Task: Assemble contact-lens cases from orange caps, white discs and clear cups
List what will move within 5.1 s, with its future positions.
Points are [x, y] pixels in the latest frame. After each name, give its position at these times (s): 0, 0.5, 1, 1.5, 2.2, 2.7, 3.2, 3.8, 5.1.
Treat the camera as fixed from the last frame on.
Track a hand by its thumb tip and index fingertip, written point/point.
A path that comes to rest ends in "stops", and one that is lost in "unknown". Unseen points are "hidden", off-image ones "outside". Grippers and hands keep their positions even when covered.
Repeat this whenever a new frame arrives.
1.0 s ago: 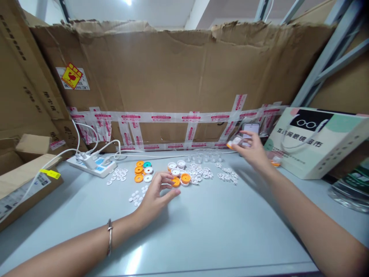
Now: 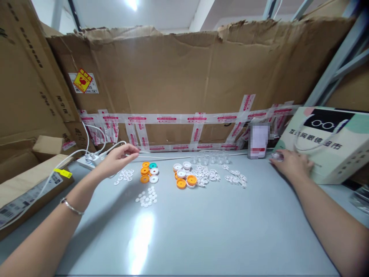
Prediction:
small white disc with stem: hidden [119, 174] hidden hidden [190, 198] [190, 198] hidden hidden hidden
orange cap: [145, 179] [145, 179] [145, 179] [145, 179] [146, 178] [148, 171] [191, 197] [190, 199] [186, 198]
left hand: [139, 155]/[138, 154] [115, 182]/[116, 180] [155, 171]/[157, 174] [190, 199]/[197, 202] [145, 180]/[145, 180] [147, 174]/[146, 178] [183, 195]/[189, 200] [131, 178]/[133, 182] [176, 193]/[177, 194]
right hand: [270, 157]/[274, 153] [271, 158]/[277, 154] [270, 144]/[281, 135] [218, 158]/[215, 149] [196, 198]/[196, 196] [196, 200]/[196, 196] [201, 198]/[198, 193] [198, 200]/[196, 196] [188, 204]/[185, 198]

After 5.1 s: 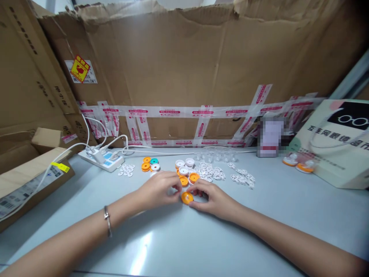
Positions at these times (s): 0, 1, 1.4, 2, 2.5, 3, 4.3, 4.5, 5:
left hand: [177, 192]/[178, 194] [182, 201]/[185, 198] [183, 197]/[187, 196] [184, 198]/[188, 197] [184, 199]/[188, 197] [183, 202]/[188, 199] [151, 182]/[156, 186] stops

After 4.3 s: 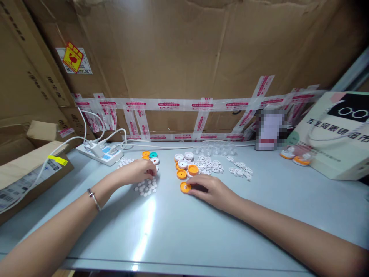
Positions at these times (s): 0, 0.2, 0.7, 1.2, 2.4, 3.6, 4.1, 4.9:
small white gear: hidden hidden [155, 176] [181, 188] [182, 189] hidden [183, 189] [182, 189]
small white gear: hidden hidden hidden hidden [155, 184] [186, 187] stops
left hand: [150, 175]/[155, 179] [151, 175]/[155, 179] [151, 174]/[154, 178] [180, 188]/[180, 189] [155, 185]/[158, 187] [184, 185]/[186, 191] [179, 193]/[184, 194] [178, 193]/[183, 194]

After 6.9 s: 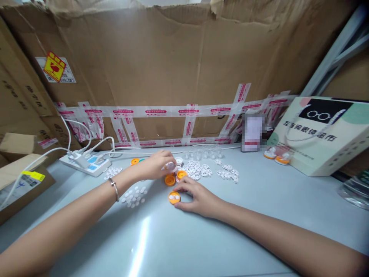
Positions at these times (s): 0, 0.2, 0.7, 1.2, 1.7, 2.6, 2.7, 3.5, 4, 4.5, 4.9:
orange cap: [174, 198] [175, 197] [180, 183] [179, 186] [178, 188] [179, 190] [179, 190] [180, 190] [179, 192] [179, 194] [174, 204]
small white gear: [171, 197] [172, 196] [177, 183] hidden hidden hidden hidden hidden hidden hidden hidden
small white gear: [178, 198] [178, 196] [184, 182] [182, 184] hidden hidden hidden hidden hidden hidden hidden
round white cap housing: [170, 166] [168, 175] [168, 179] [171, 183] [172, 186] [174, 190] [174, 190] [175, 190] [174, 193] [173, 195] [173, 198]
left hand: [171, 172]/[176, 168] [167, 178]/[172, 169] [166, 185]/[172, 174] [171, 190]/[175, 178] [170, 192]/[175, 180] [170, 197]/[176, 187] [170, 197]/[177, 188] [171, 196]/[177, 189] [170, 197]/[178, 194] [171, 201]/[180, 195] [173, 206]/[183, 195]
right hand: [176, 205]/[172, 194] [178, 204]/[174, 195] [179, 190]/[178, 178] [178, 192]/[175, 180] [176, 195]/[174, 184] [176, 199]/[172, 191] [175, 199]/[170, 190] [176, 199]/[171, 178] [175, 202]/[176, 188] [174, 205]/[177, 190] [173, 205]/[176, 195]

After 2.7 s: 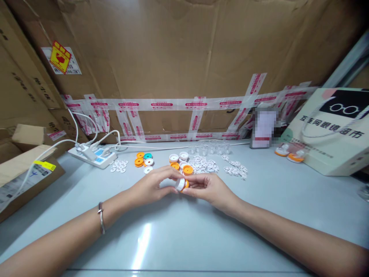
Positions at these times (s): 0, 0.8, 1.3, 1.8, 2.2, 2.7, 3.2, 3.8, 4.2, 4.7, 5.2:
orange cap: [186, 184] [187, 184] [186, 186] [186, 188] [181, 198] [181, 199] [180, 200] stops
round white cap housing: [180, 184] [182, 184] [181, 187] [180, 188] [180, 192] [180, 193] stops
white lens holder frame: hidden hidden hidden hidden hidden hidden hidden [225, 156] [190, 172] [166, 165] [169, 166]
left hand: [176, 190]/[184, 182] [178, 189]/[184, 183] [177, 190]/[184, 188] [178, 195]/[187, 189] [179, 199]/[190, 189] [182, 202]/[186, 192] [179, 203]/[186, 188] [181, 206]/[185, 187] [178, 176]/[180, 169] [169, 166]/[171, 166] [170, 167]/[174, 163]
right hand: [182, 192]/[176, 183] [183, 193]/[178, 172] [182, 195]/[182, 182] [181, 198]/[184, 184] [180, 198]/[183, 189] [182, 200]/[182, 197] [225, 149]/[229, 153] [229, 159]/[228, 160] [192, 170]/[194, 165] [203, 155]/[206, 155] [208, 164]/[211, 167]

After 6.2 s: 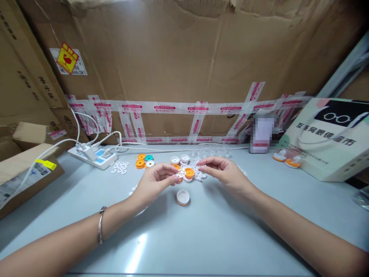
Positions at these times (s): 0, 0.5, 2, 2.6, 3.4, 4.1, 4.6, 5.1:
white lens holder frame: [181, 174] [184, 180] [183, 182] [184, 182] [182, 176] [183, 177] [183, 180] [184, 182]
white perforated lens basket lid: [197, 167] [189, 179] [185, 181] [186, 182] [184, 176] [185, 177] [184, 182] [185, 184]
white perforated lens basket lid: hidden hidden hidden hidden [213, 155] [194, 174] [187, 178] [186, 181]
left hand: [181, 177]/[178, 174] [182, 184]/[181, 172] [182, 183]/[179, 183] [180, 182]/[179, 184] [180, 178]/[176, 177] [183, 179]/[177, 178] [186, 185]/[176, 183] [186, 185]/[175, 183]
right hand: [199, 167]/[198, 165] [189, 184]/[186, 175] [191, 186]/[182, 187] [198, 165]/[193, 164] [213, 157]/[212, 156] [192, 176]/[188, 171] [187, 183]/[184, 177] [191, 187]/[186, 184]

